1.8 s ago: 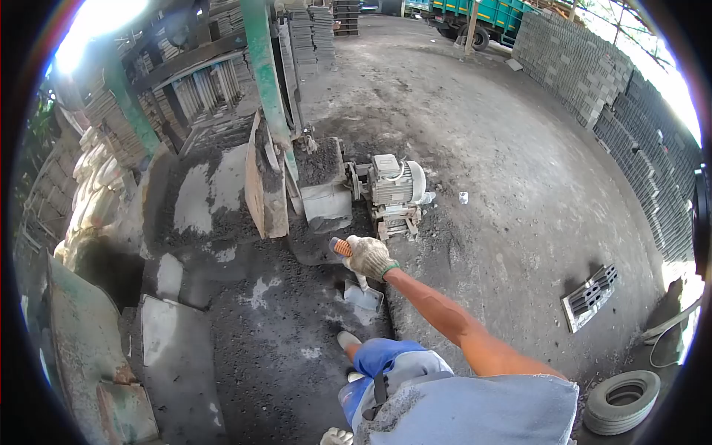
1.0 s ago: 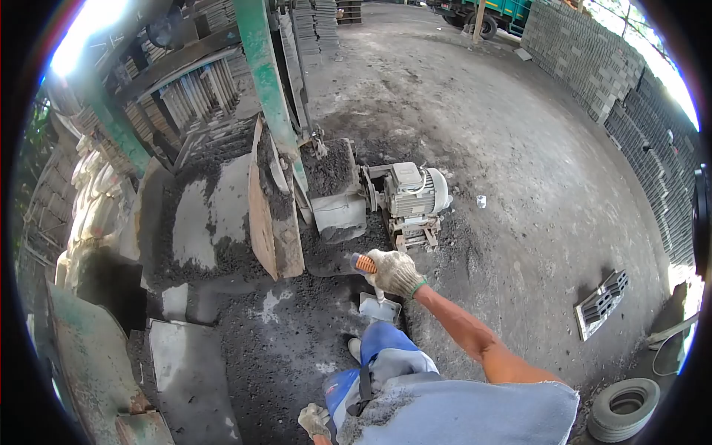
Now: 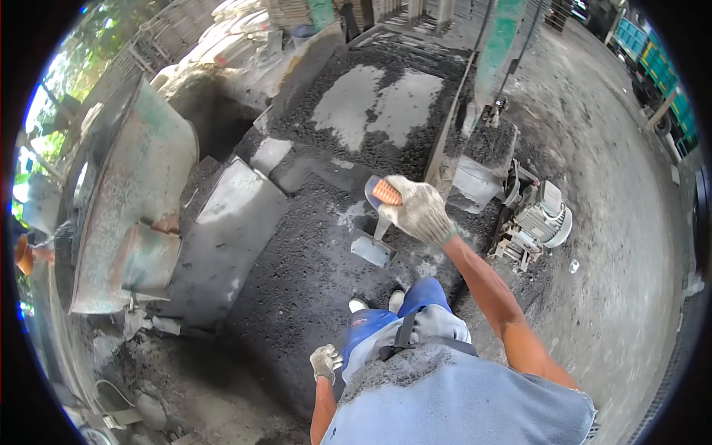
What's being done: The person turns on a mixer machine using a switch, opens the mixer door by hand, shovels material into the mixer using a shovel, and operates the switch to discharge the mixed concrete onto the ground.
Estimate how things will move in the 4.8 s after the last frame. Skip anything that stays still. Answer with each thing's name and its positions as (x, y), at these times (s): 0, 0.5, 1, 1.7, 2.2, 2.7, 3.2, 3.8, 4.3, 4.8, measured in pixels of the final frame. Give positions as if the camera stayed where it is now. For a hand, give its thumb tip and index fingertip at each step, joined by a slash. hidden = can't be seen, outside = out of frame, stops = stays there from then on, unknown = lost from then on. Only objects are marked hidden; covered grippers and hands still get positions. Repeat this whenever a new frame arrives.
shovel with wooden shaft and blue-orange grip: (382, 225) (359, 208) (356, 211) (343, 220) (338, 212) (334, 211) (335, 211) (333, 211) (310, 220) (311, 219)
left hand: (332, 347)/(333, 348) (333, 359)/(335, 359) (336, 355)/(338, 357) (303, 350)/(304, 353) (269, 334)/(275, 337) (307, 345)/(309, 347) (305, 346)/(307, 348) (302, 350)/(304, 351) (249, 329)/(249, 332) (271, 345)/(271, 348)
right hand: (383, 207)/(389, 184) (360, 170)/(369, 163) (360, 171)/(367, 162) (359, 163)/(366, 153) (360, 156)/(363, 156) (347, 160)/(356, 156) (344, 160)/(353, 155) (346, 161)/(355, 156) (324, 167)/(333, 160) (323, 163)/(331, 156)

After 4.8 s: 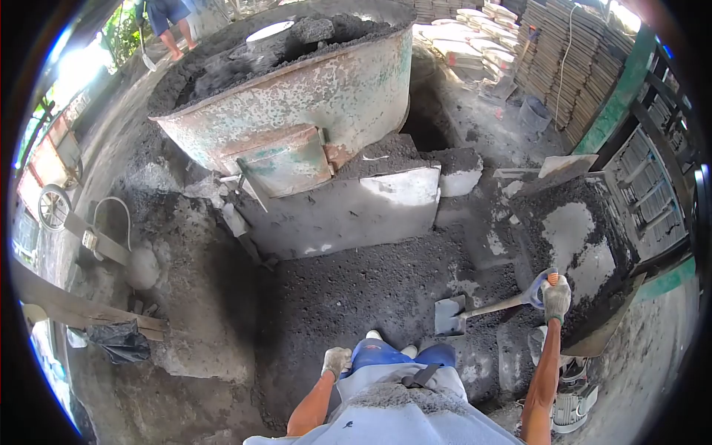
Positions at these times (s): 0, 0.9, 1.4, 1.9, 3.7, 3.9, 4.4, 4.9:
shovel with wooden shaft and blue-orange grip: (498, 306) (506, 310) (506, 310) (506, 309) (458, 305) (452, 288) (398, 283) (397, 315)
left hand: (349, 352)/(349, 356) (359, 358)/(358, 361) (363, 359)/(363, 362) (363, 359)/(365, 364) (278, 331)/(278, 334) (227, 309)/(228, 312) (117, 256)/(120, 259) (93, 238)/(96, 243)
right hand: (548, 282)/(555, 281) (552, 285)/(559, 286) (554, 284)/(561, 284) (556, 283)/(562, 283) (501, 259)/(508, 258) (484, 235)/(491, 232) (406, 233)/(413, 235) (425, 283)/(431, 285)

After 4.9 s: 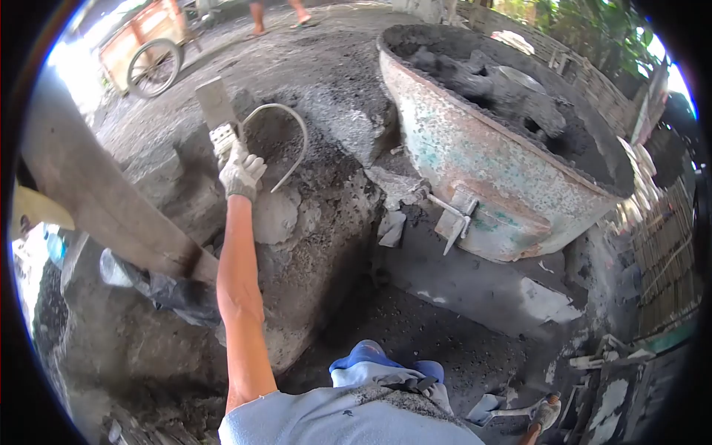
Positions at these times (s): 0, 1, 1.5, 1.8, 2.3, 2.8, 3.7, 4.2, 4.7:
shovel with wooden shaft and blue-orange grip: (513, 413) (517, 405) (512, 411) (509, 412) (513, 410) (517, 406) (517, 406) (521, 406) (560, 385)
left hand: (237, 145)/(239, 156) (238, 139)/(249, 147) (241, 147)/(253, 149) (251, 144)/(250, 153) (234, 145)/(247, 149) (236, 140)/(248, 146) (240, 139)/(246, 147) (299, 201)/(301, 204) (497, 352)/(493, 344)
right hand: (549, 400)/(550, 403) (544, 400)/(548, 401) (542, 403)/(550, 400) (547, 401)/(547, 403) (541, 402)/(544, 404) (542, 401)/(546, 403) (540, 402)/(545, 404) (543, 404)/(546, 407) (586, 379)/(591, 376)

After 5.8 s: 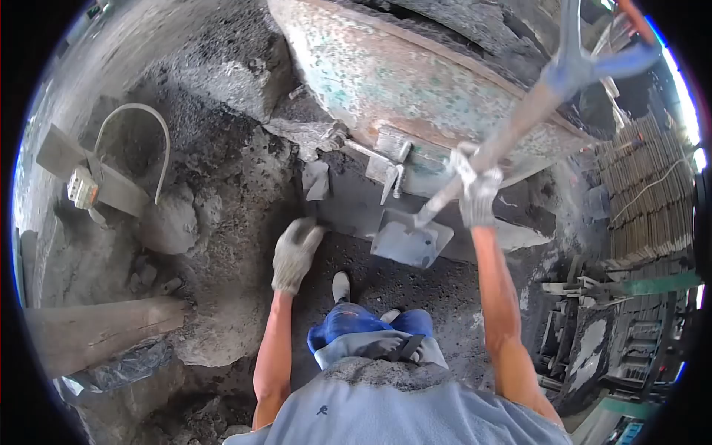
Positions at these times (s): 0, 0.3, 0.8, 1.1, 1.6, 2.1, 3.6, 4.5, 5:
shovel with wooden shaft and blue-orange grip: (498, 145) outside (621, 249) (600, 336) (545, 389) (439, 395) (451, 339) (416, 315) (416, 343)
rusty curved mixer door: (428, 169) (428, 169) (437, 171) (441, 217) (539, 244) stops
left hand: (325, 233)/(322, 227) (334, 256)/(334, 255) (391, 125)/(388, 126) (381, 208)/(387, 224) (425, 358)/(423, 361) (415, 330)/(413, 336) (473, 278)/(469, 276) (448, 277)/(444, 275) (437, 303)/(433, 304)

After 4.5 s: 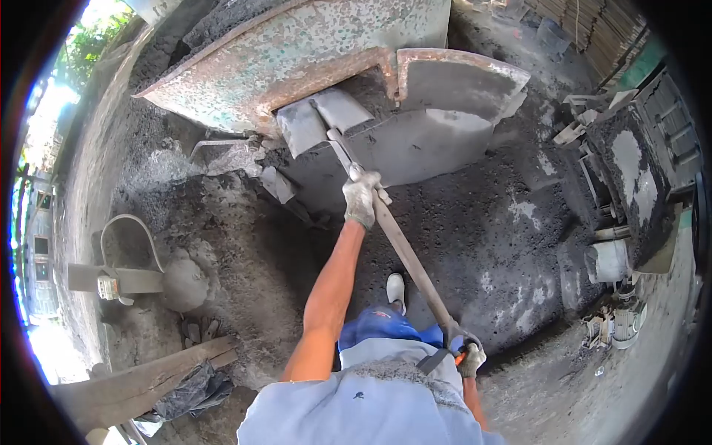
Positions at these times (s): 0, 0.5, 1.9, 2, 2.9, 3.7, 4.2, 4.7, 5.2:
shovel with wooden shaft and blue-orange grip: (392, 230) (409, 257) (393, 224) (391, 226) (420, 242) (408, 251) (423, 254) (487, 267) (476, 206)
left hand: (378, 175)/(375, 176) (399, 207)/(398, 210) (375, 164)/(373, 167) (373, 165)/(370, 169) (410, 186)/(409, 190) (397, 200)/(397, 205) (417, 209)/(415, 213) (458, 238)/(456, 240) (474, 208)/(481, 207)
right hand: (473, 344)/(471, 341) (488, 371)/(487, 369) (482, 352)/(480, 349) (482, 356)/(481, 352) (483, 376)/(482, 374) (484, 368)/(483, 368) (495, 390)/(492, 387) (566, 338)/(569, 322) (459, 242)/(460, 217)

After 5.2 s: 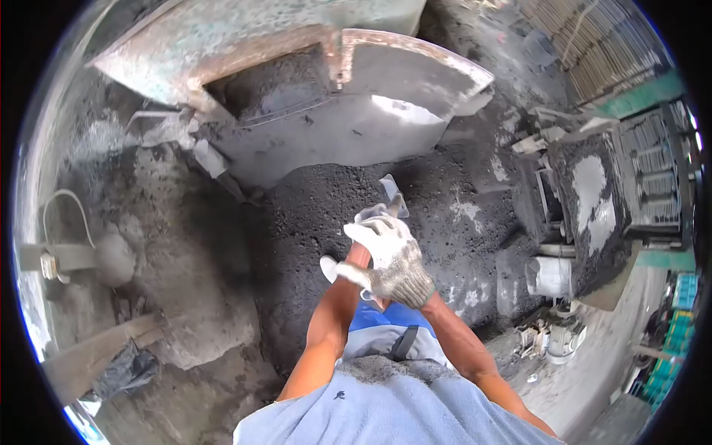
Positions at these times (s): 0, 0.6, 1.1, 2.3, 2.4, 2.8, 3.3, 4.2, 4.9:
shovel with wooden shaft and blue-orange grip: (387, 216) (363, 188) (432, 168) (424, 191) (439, 192) (344, 215) (355, 219) (414, 315) (366, 267)
left hand: (391, 214)/(400, 213) (346, 204)/(347, 203) (421, 180)/(421, 173) (392, 201)/(392, 198) (417, 197)/(415, 196) (307, 227)/(306, 224) (388, 258)/(377, 243) (419, 307)/(417, 309) (357, 241)/(356, 245)
right hand: (351, 259)/(355, 232) (374, 221)/(377, 198) (434, 181)/(433, 167) (434, 195)/(436, 190) (447, 196)/(448, 191) (357, 217)/(357, 206) (397, 230)/(392, 221) (464, 399)/(465, 400) (413, 327)/(414, 327)

